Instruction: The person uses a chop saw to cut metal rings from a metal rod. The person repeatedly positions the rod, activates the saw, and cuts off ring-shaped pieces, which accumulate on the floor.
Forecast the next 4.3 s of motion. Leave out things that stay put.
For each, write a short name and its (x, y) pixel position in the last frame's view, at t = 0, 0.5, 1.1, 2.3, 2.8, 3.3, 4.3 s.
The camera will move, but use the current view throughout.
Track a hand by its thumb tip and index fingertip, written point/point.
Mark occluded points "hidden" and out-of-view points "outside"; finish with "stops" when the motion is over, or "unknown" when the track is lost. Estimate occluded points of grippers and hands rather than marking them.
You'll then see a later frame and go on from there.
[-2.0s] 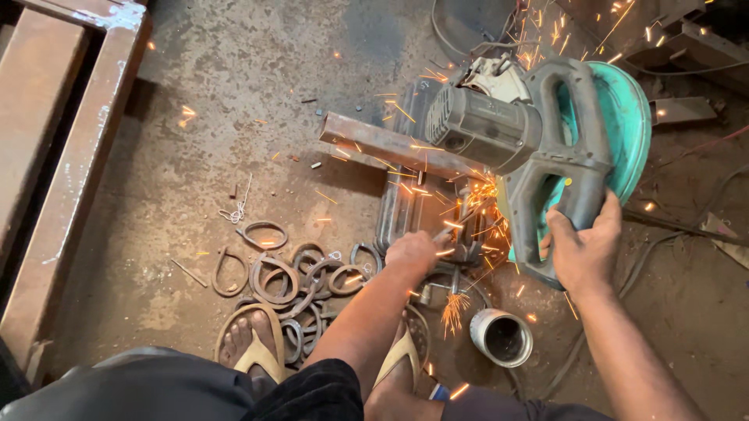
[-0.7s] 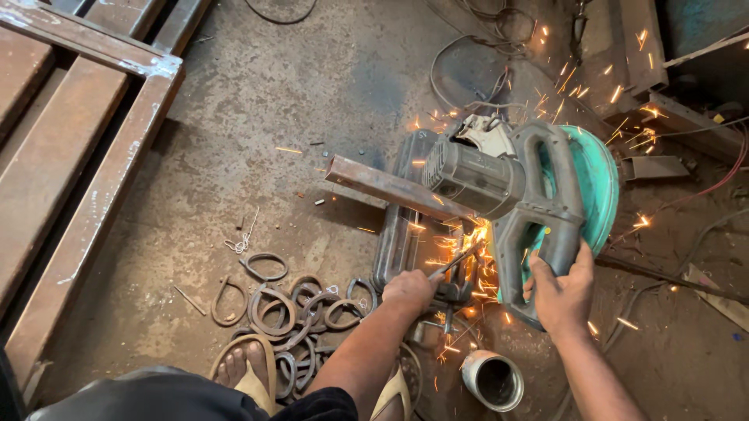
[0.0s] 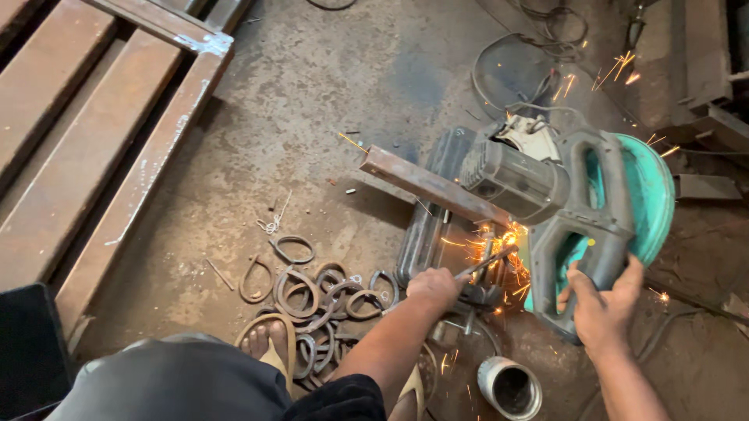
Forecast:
grey and teal chop saw: (562, 210) (554, 198) (551, 195) (556, 202) stops

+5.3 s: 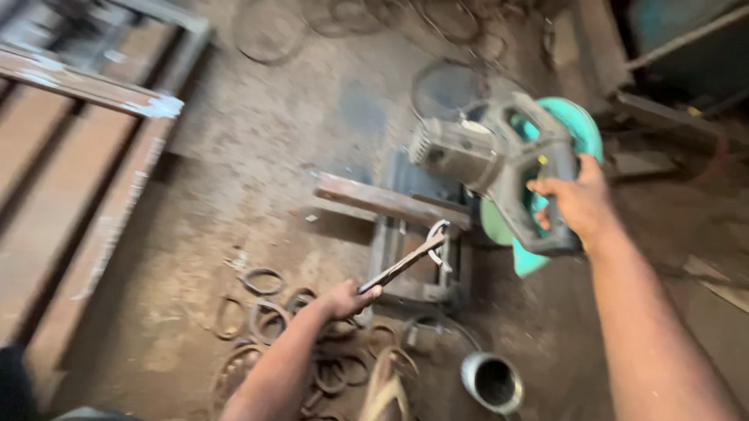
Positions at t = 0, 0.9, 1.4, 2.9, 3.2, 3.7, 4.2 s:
grey and teal chop saw: (503, 170) hidden hidden (485, 181) stops
long metal tongs: (396, 269) (123, 210) (231, 148) (143, 204) (259, 223) (366, 329) (348, 331)
bent metal ring: (439, 243) (79, 175) (83, 156) stops
bent metal ring: (351, 317) (351, 317) (351, 317) (342, 293) (387, 249) (449, 283) (424, 306)
left hand: (381, 291)/(359, 311) (158, 225)/(140, 231) (250, 168)/(243, 190) (152, 267)/(152, 211) (250, 300)/(254, 261) (308, 394)/(330, 321) (299, 370)/(284, 357)

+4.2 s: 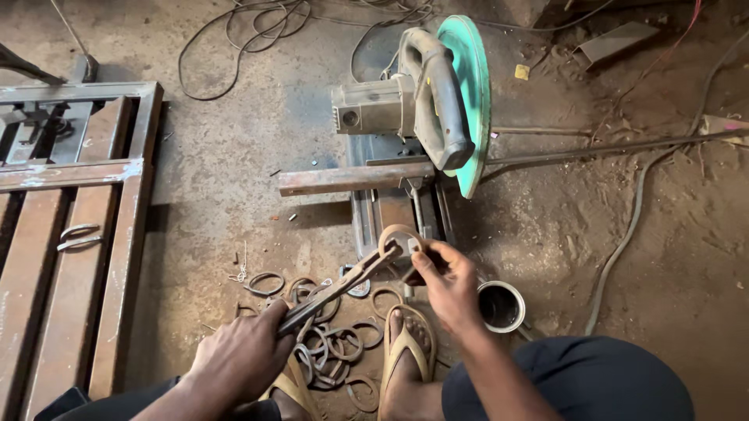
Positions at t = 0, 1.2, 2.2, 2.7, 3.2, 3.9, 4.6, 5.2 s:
grey and teal chop saw: (414, 117) (414, 117) (431, 97) (433, 97) (424, 101) (411, 106) stops
long metal tongs: (330, 292) (390, 218) (373, 212) (366, 214) (341, 233) (293, 271) (345, 257) (353, 258)
bent metal ring: (401, 248) (456, 198) (427, 196) (421, 198) (427, 208) (440, 226) (433, 237) (442, 244)
left hand: (289, 337)/(277, 330) (387, 219)/(360, 233) (369, 224)/(354, 222) (359, 223)/(343, 226) (305, 244)/(293, 243) (270, 304)/(281, 279) (314, 285)/(325, 252) (327, 278)/(341, 249)
right hand: (416, 257)/(414, 247) (567, 127)/(576, 120) (462, 100)/(481, 60) (469, 104)/(487, 66) (374, 105)/(390, 87) (467, 221)/(457, 222) (454, 229)/(448, 229) (453, 230)/(447, 235)

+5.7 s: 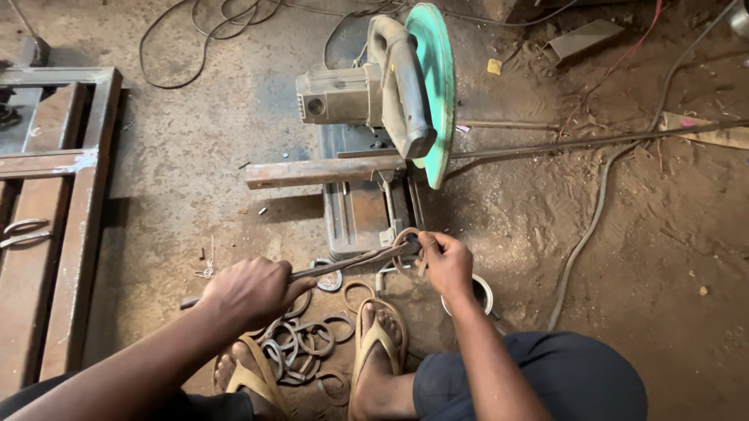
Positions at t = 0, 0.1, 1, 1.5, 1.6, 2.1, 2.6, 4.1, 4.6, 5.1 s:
grey and teal chop saw: (382, 105) (382, 105) (407, 85) (417, 95) (414, 96) (414, 98) (420, 106) hidden (439, 66) (413, 75)
long metal tongs: (328, 268) (328, 263) (380, 189) (390, 186) (392, 183) (394, 183) (394, 186) hidden hidden (393, 199)
bent metal ring: (410, 250) (412, 247) (430, 178) (432, 168) (431, 167) (429, 166) (432, 166) hidden hidden (441, 164)
left hand: (310, 282)/(270, 293) (318, 271)/(273, 293) (381, 193)/(361, 199) (392, 193)/(377, 196) (392, 193)/(378, 195) (396, 192)/(381, 195) (395, 196)/(380, 198) (358, 240)/(351, 247) (361, 218)/(344, 235) (390, 207)/(370, 222)
right hand: (423, 235)/(420, 239) (428, 231)/(427, 234) (421, 85)/(438, 20) (434, 121)/(442, 82) (432, 132)/(439, 92) (440, 135)/(446, 98) (441, 147)/(451, 105) (365, 32)/(366, 0) (426, 19)/outside (441, 52)/(446, 29)

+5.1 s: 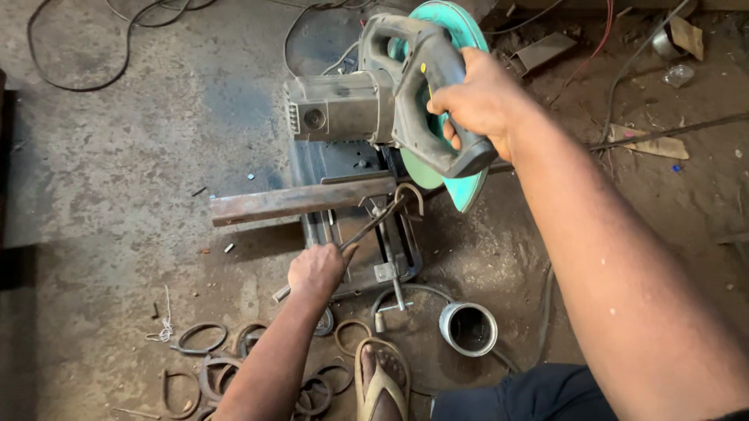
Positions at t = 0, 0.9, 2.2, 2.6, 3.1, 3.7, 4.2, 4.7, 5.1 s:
grey and teal chop saw: (393, 115) (395, 142) (401, 139) (406, 139) (407, 143) (408, 140) (403, 139) stops
long metal tongs: (357, 236) (364, 229) (371, 229) (373, 229) (372, 232) (376, 226) stops
left hand: (356, 248)/(331, 261) (364, 238)/(343, 252) (374, 237)/(353, 244) (376, 237)/(357, 243) (379, 236)/(359, 245) (381, 232)/(362, 240) (379, 231)/(361, 238) (379, 229)/(359, 230) (376, 230)/(362, 236)
right hand: (440, 108)/(444, 80) (438, 189)/(443, 149) (452, 189)/(457, 152) (455, 190)/(461, 150) (458, 194)/(461, 154) (458, 190)/(462, 154) (455, 190)/(461, 148) stops

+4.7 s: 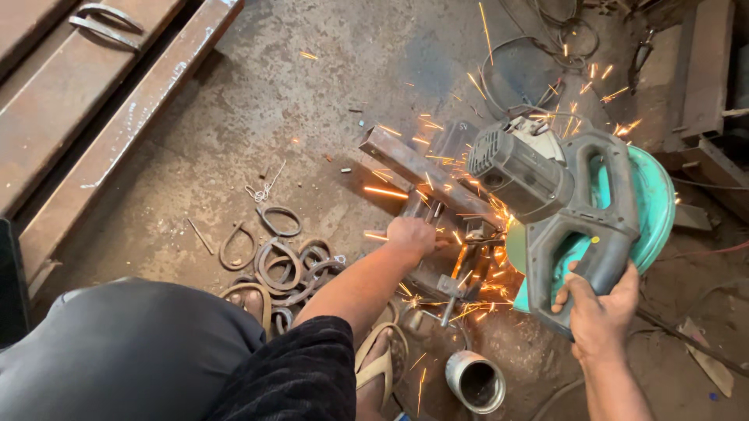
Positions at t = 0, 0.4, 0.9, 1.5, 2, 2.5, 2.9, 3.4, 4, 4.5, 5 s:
grey and teal chop saw: (559, 205) (559, 206) (560, 207) (560, 211) (562, 212) (563, 215) (564, 211) (565, 211) (603, 215) (567, 240) (567, 240)
long metal tongs: (445, 239) (442, 241) (444, 243) (443, 243) (445, 243) (445, 245) (447, 242) (446, 242) (421, 252) (409, 289) (428, 369)
bent metal ring: (494, 243) (494, 246) (495, 250) (494, 251) (498, 253) (497, 253) (500, 252) (499, 251) (494, 268) (502, 359) outside
left hand: (447, 249)/(426, 236) (443, 248)/(423, 242) (447, 251)/(423, 244) (446, 251)/(421, 245) (448, 252)/(423, 244) (448, 253)/(423, 245) (449, 252)/(425, 241) (448, 249)/(424, 241) (415, 263)/(387, 254) (380, 292)/(370, 252) (382, 388)/(375, 331)
right hand: (569, 277)/(599, 252) (566, 278)/(598, 249) (566, 281)/(607, 252) (566, 281)/(603, 252) (568, 284)/(609, 255) (567, 286)/(608, 255) (569, 285)/(611, 255) (568, 284)/(607, 253) (664, 237)/(688, 216) (514, 383)/(518, 359) outside

